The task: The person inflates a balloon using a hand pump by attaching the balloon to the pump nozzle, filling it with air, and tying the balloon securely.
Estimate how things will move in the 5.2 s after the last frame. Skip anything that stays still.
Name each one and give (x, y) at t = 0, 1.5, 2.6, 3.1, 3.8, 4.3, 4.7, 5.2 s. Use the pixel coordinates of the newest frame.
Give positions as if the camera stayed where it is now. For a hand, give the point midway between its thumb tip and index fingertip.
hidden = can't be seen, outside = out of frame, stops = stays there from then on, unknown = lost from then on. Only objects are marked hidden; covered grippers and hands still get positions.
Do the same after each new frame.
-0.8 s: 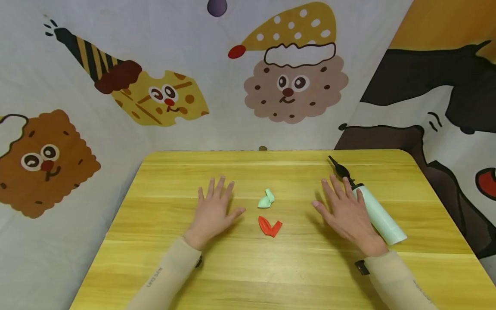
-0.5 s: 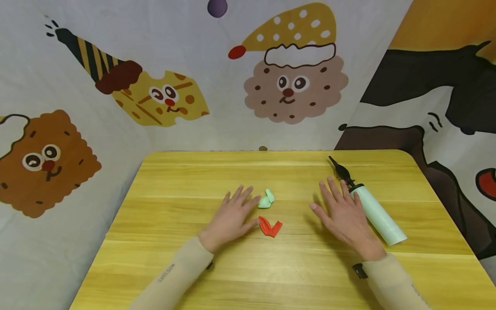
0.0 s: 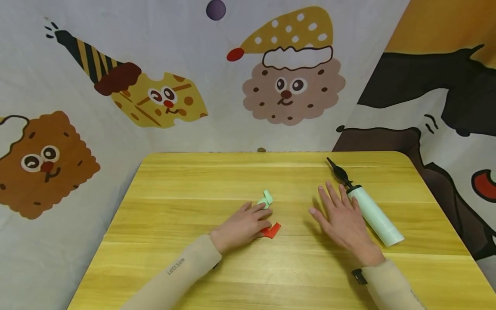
red balloon: (270, 232) (239, 200) (226, 187) (226, 182) (227, 179) (233, 179) (238, 176) (239, 171)
mint green hand pump: (368, 206) (368, 206) (357, 202) (329, 212) (303, 223) (299, 221) (297, 219) (288, 215)
left hand: (270, 232) (242, 200) (227, 184) (226, 181) (227, 179) (234, 178) (244, 178) (249, 173)
right hand: (318, 200) (365, 200) (368, 211) (338, 219) (311, 230) (308, 229) (305, 227) (296, 223)

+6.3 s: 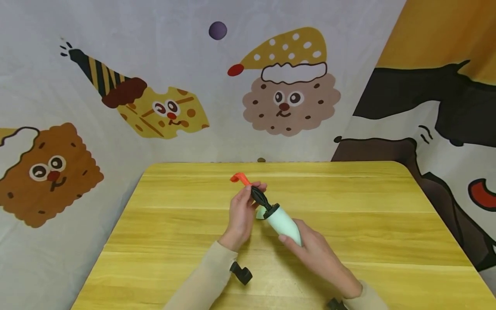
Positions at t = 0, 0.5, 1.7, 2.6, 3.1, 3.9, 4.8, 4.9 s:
red balloon: (239, 177) (230, 178) (223, 179) (234, 166) (233, 169) (227, 171) (222, 171) (221, 173)
mint green hand pump: (280, 220) (274, 224) (266, 220) (276, 213) (275, 214) (272, 214) (267, 217) (265, 216)
left hand: (256, 184) (246, 180) (236, 177) (240, 180) (240, 180) (242, 172) (236, 174) (237, 173)
right hand: (286, 230) (280, 233) (273, 232) (282, 223) (281, 226) (278, 226) (274, 227) (272, 228)

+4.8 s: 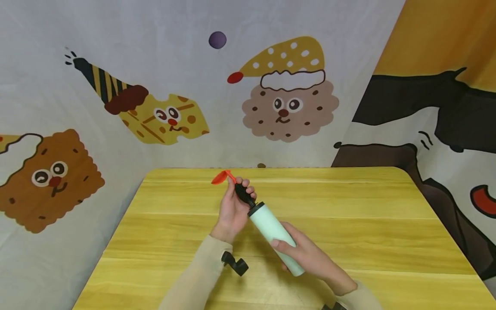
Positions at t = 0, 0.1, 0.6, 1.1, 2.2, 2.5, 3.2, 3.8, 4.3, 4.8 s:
red balloon: (222, 177) (221, 178) (219, 179) (212, 172) (200, 161) (188, 162) (199, 169) (192, 166) (198, 167) (206, 165)
mint green hand pump: (266, 222) (264, 222) (259, 222) (257, 228) (258, 228) (265, 234) (256, 227) (254, 228) (263, 234) (250, 217)
left hand: (236, 179) (236, 178) (233, 181) (224, 181) (217, 176) (207, 173) (218, 182) (210, 179) (217, 180) (226, 181)
right hand: (273, 233) (271, 233) (266, 237) (268, 244) (269, 243) (280, 254) (267, 243) (267, 246) (275, 249) (262, 235)

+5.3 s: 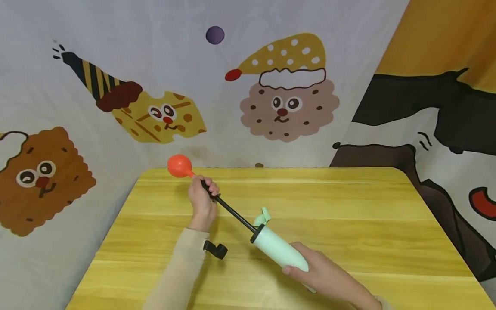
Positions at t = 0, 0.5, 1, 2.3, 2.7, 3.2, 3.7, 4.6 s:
red balloon: (180, 166) (198, 165) (191, 166) (186, 165) (173, 166) (194, 167) (183, 166) (198, 165)
mint green hand pump: (268, 242) (252, 224) (247, 222) (242, 220) (260, 240) (249, 224) (245, 227) (247, 222)
left hand: (202, 176) (218, 182) (212, 179) (205, 178) (192, 178) (215, 184) (203, 180) (218, 186)
right hand: (284, 260) (263, 240) (260, 240) (257, 239) (275, 257) (261, 238) (260, 244) (259, 238)

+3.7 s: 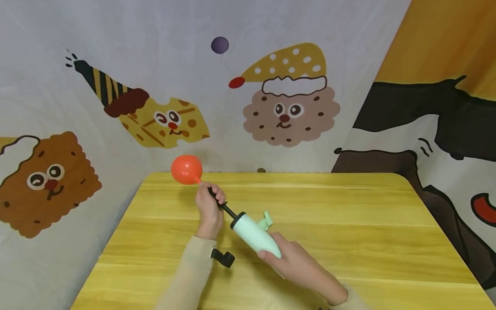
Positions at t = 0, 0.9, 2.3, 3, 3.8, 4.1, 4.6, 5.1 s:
red balloon: (187, 170) (202, 169) (199, 172) (184, 169) (186, 168) (174, 172) (204, 169) (181, 163)
mint green hand pump: (247, 230) (249, 225) (252, 228) (263, 245) (255, 235) (266, 247) (254, 230) (254, 235)
left hand: (207, 184) (221, 189) (220, 189) (208, 186) (211, 185) (201, 184) (226, 194) (204, 180)
right hand: (263, 247) (262, 242) (266, 246) (279, 259) (271, 250) (282, 265) (264, 254) (269, 257)

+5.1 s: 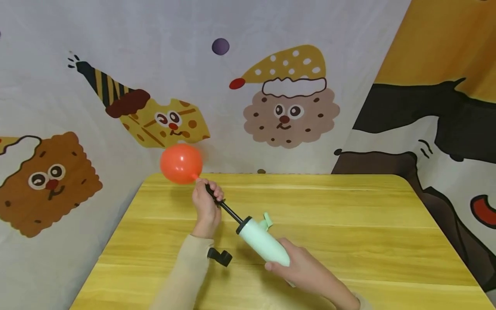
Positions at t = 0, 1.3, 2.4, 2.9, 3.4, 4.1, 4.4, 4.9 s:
red balloon: (181, 164) (177, 167) (191, 164) (177, 167) (197, 173) (171, 166) (188, 168) (196, 168)
mint green hand pump: (254, 235) (257, 239) (247, 225) (260, 244) (250, 229) (266, 250) (260, 242) (246, 228)
left hand: (204, 181) (204, 183) (213, 185) (200, 183) (223, 195) (197, 183) (214, 188) (219, 191)
right hand: (269, 258) (273, 260) (261, 249) (277, 264) (262, 249) (282, 270) (275, 262) (259, 249)

